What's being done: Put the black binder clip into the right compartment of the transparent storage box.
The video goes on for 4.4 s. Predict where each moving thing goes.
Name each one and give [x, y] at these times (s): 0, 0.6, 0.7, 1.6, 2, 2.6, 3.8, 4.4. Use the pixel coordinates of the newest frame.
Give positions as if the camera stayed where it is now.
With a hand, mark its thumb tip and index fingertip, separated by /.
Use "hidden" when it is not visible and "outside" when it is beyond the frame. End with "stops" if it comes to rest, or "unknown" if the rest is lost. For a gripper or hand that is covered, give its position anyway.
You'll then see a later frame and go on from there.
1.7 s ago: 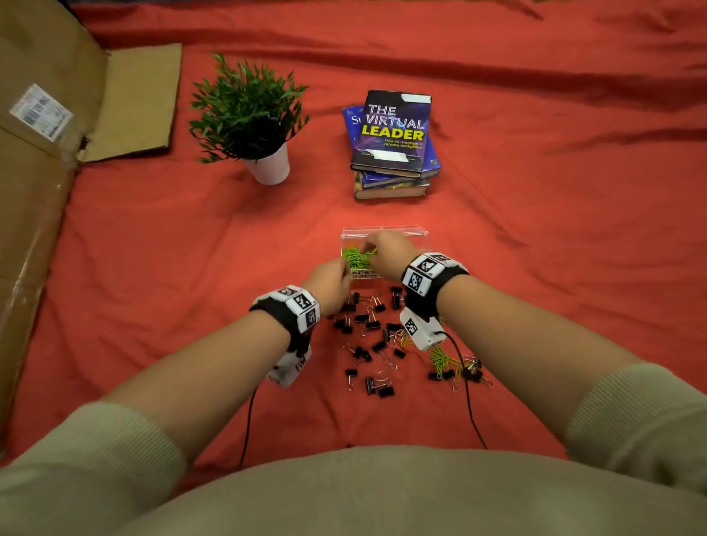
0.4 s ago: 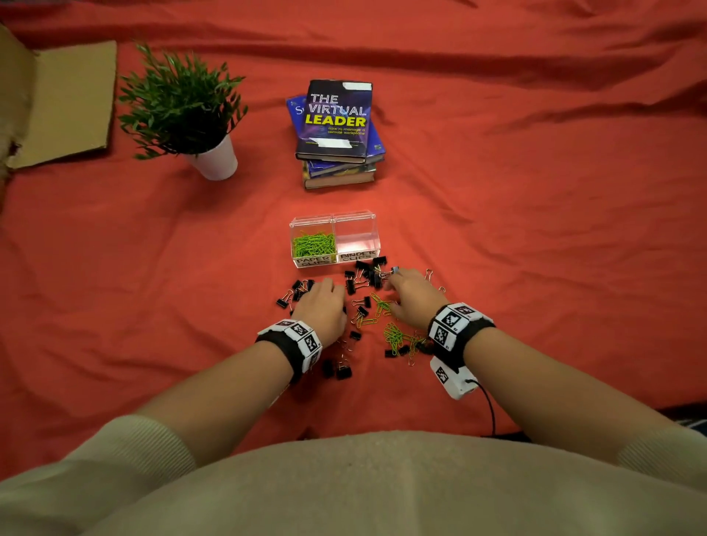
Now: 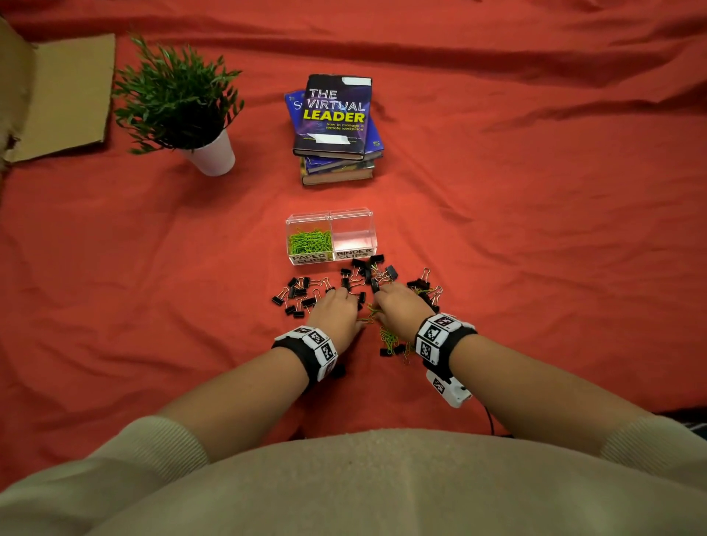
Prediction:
left hand: [366, 319]/[352, 300] [360, 317]/[360, 312] [360, 315]/[361, 312] [380, 283]/[373, 288] [355, 290]/[356, 277] [362, 281]/[369, 264] [356, 291]/[352, 281] [354, 290]/[351, 291]
right hand: [379, 312]/[380, 305] [397, 300]/[394, 293] [404, 296]/[395, 290] [412, 277]/[401, 282] [397, 284]/[398, 274] [387, 280]/[391, 285] [438, 270]/[423, 269] [418, 271]/[410, 278]

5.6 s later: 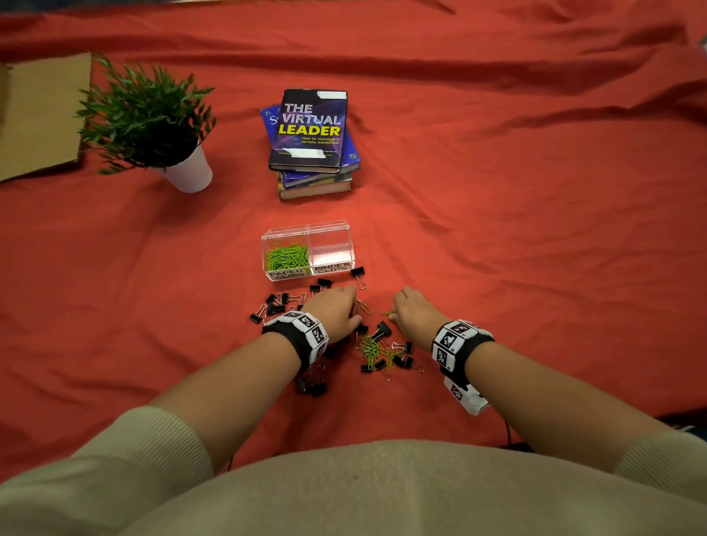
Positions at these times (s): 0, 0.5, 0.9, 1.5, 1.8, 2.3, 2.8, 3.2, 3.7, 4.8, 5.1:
bunch of green paper clips: [370, 349] [370, 349] [370, 349] [370, 349] [370, 349] [370, 349] [370, 349] [370, 349] [370, 349] [368, 341] [369, 334]
left hand: [362, 315]/[351, 300] [357, 307]/[364, 302] [356, 293]/[352, 299] [356, 296]/[359, 310] [384, 319]/[372, 311] [382, 346]/[370, 330] [373, 345]/[364, 334] [362, 318]/[358, 321] [354, 320]/[365, 329] [340, 314]/[335, 320] [295, 252]/[291, 251]
right hand: [389, 312]/[395, 305] [403, 295]/[399, 294] [386, 309]/[392, 308] [405, 303]/[396, 307] [409, 347]/[418, 343] [407, 314]/[399, 321] [399, 334]/[401, 321] [394, 314]/[400, 310] [394, 329]/[399, 327] [366, 348]/[365, 333] [366, 344]/[363, 338]

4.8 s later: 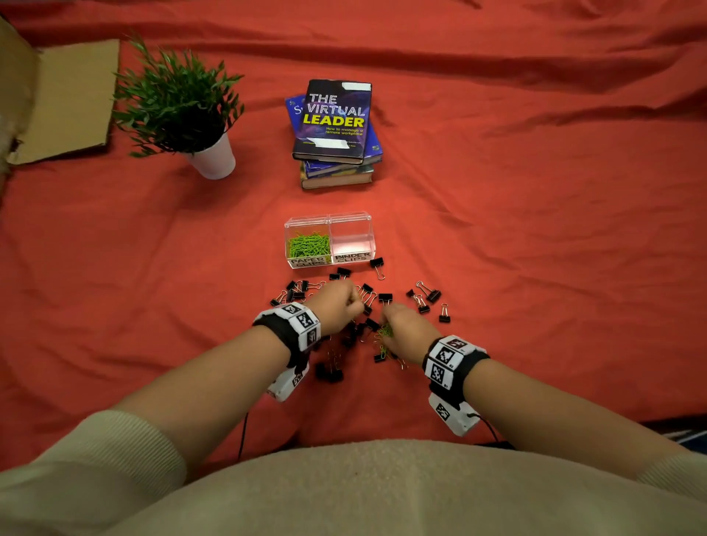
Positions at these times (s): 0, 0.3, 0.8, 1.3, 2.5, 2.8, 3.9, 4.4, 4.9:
bunch of green paper clips: [386, 330] [387, 323] [366, 254] [308, 240] hidden hidden hidden hidden hidden
left hand: [360, 303]/[356, 309] [317, 240]/[315, 239] [334, 278]/[333, 267] [352, 355]/[379, 343] [362, 310]/[374, 311] [386, 326]/[383, 322] [361, 291]/[369, 298] [379, 306]/[371, 302] [366, 288]/[364, 293]
right hand: [383, 337]/[383, 323] [384, 334]/[381, 327] [351, 249]/[354, 251] [316, 247]/[302, 240] [407, 346]/[403, 341] [414, 329]/[405, 331] [399, 348]/[402, 344] [417, 312]/[406, 311] [410, 350]/[405, 353]

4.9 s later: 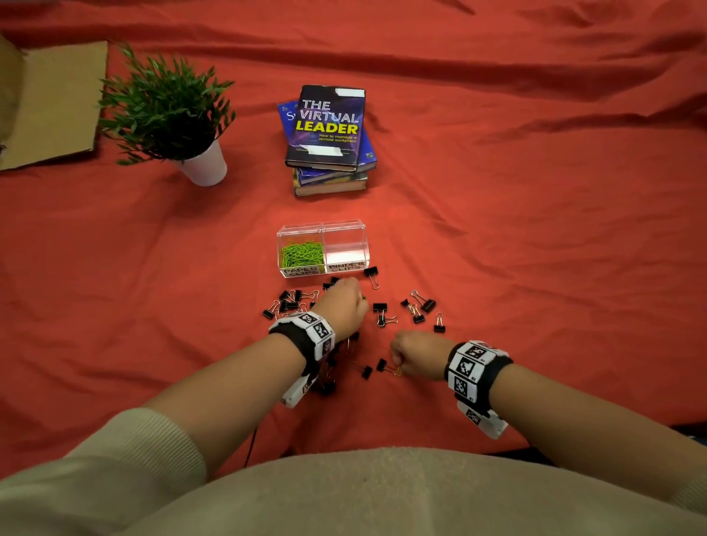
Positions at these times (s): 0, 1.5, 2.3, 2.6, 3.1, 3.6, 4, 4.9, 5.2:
black binder clip: [371, 272] [371, 272] [371, 272] [371, 272] [371, 272] [373, 283] [367, 268] [353, 232] hidden
black binder clip: hidden [333, 308] [344, 305] [345, 234] [338, 246] hidden hidden hidden hidden
left hand: [360, 299]/[358, 303] [280, 320]/[284, 300] [277, 323]/[282, 314] [278, 321]/[282, 316] [306, 273]/[311, 272] [339, 264]/[347, 257] [320, 307]/[347, 278] [316, 312]/[325, 301] [316, 315]/[317, 310]
right hand: [405, 361]/[400, 364] [337, 301]/[325, 296] [344, 314]/[343, 306] [348, 242]/[345, 237] [358, 238]/[351, 238] [370, 287]/[380, 277] [382, 319]/[379, 310] [343, 245]/[343, 238] [360, 245]/[356, 232]

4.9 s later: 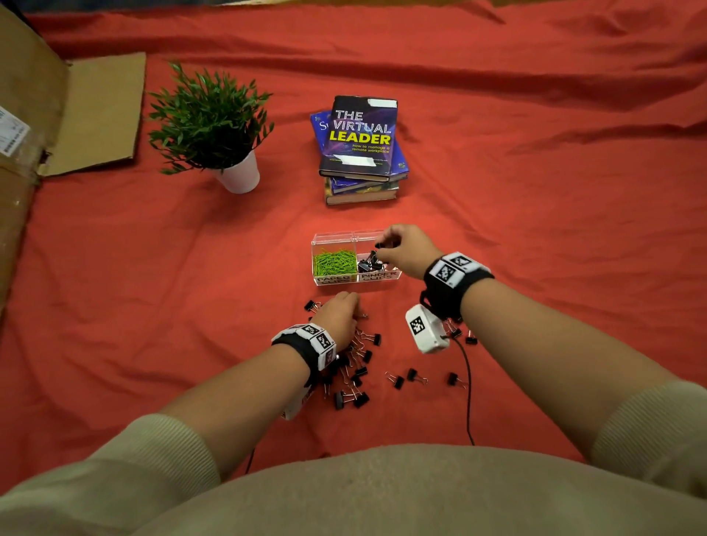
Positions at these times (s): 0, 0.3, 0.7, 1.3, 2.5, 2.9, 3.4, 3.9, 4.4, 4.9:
black binder clip: [472, 339] [472, 339] [472, 339] [472, 339] [434, 362] [433, 381] hidden hidden hidden hidden
left hand: [348, 320]/[356, 310] [348, 323]/[348, 318] [353, 316]/[360, 317] [368, 252]/[377, 251] [373, 360]/[385, 345] [368, 363]/[362, 350] [362, 343]/[357, 340] [380, 260]/[375, 259] [378, 344]/[378, 337] [366, 370]/[368, 358]
right hand: [378, 255]/[379, 249] [395, 255]/[390, 242] [438, 341]/[448, 309] [420, 328]/[418, 322] [449, 378]/[430, 351] [436, 375]/[428, 374] [382, 256]/[377, 260] [395, 322]/[386, 311] [411, 375]/[405, 371] [406, 377]/[400, 374]

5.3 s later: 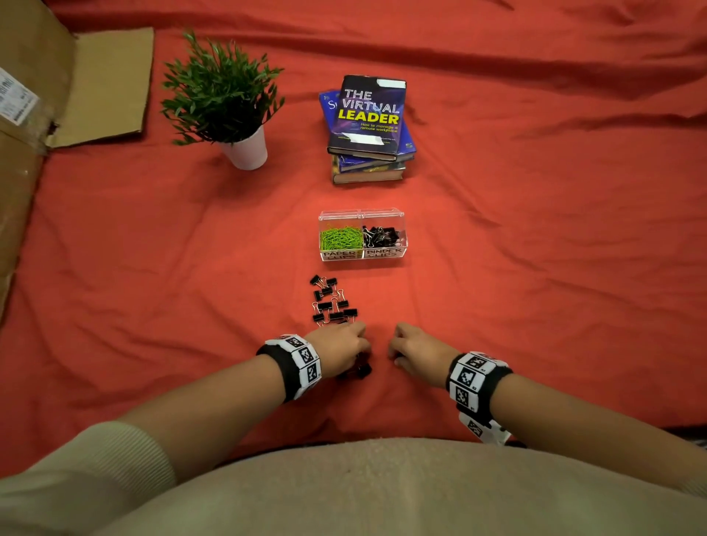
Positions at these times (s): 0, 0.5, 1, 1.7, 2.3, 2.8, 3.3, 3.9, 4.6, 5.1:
black binder clip: hidden hidden hidden hidden [379, 331] [379, 331] [376, 316] hidden hidden hidden
left hand: [353, 353]/[365, 347] [346, 345]/[356, 344] [339, 339]/[343, 338] [353, 244]/[354, 246] [354, 265]/[360, 265] [343, 329]/[344, 320] [345, 319]/[340, 312] [333, 338]/[332, 321] [339, 337]/[340, 324] [342, 255]/[348, 252]
right hand: [397, 359]/[389, 352] [393, 304]/[394, 306] [366, 254]/[355, 249] [368, 318]/[356, 308] [390, 308]/[392, 305] [383, 235]/[382, 233] [372, 323]/[368, 312] [337, 296]/[317, 286] [378, 256]/[373, 251] [374, 261]/[368, 260]

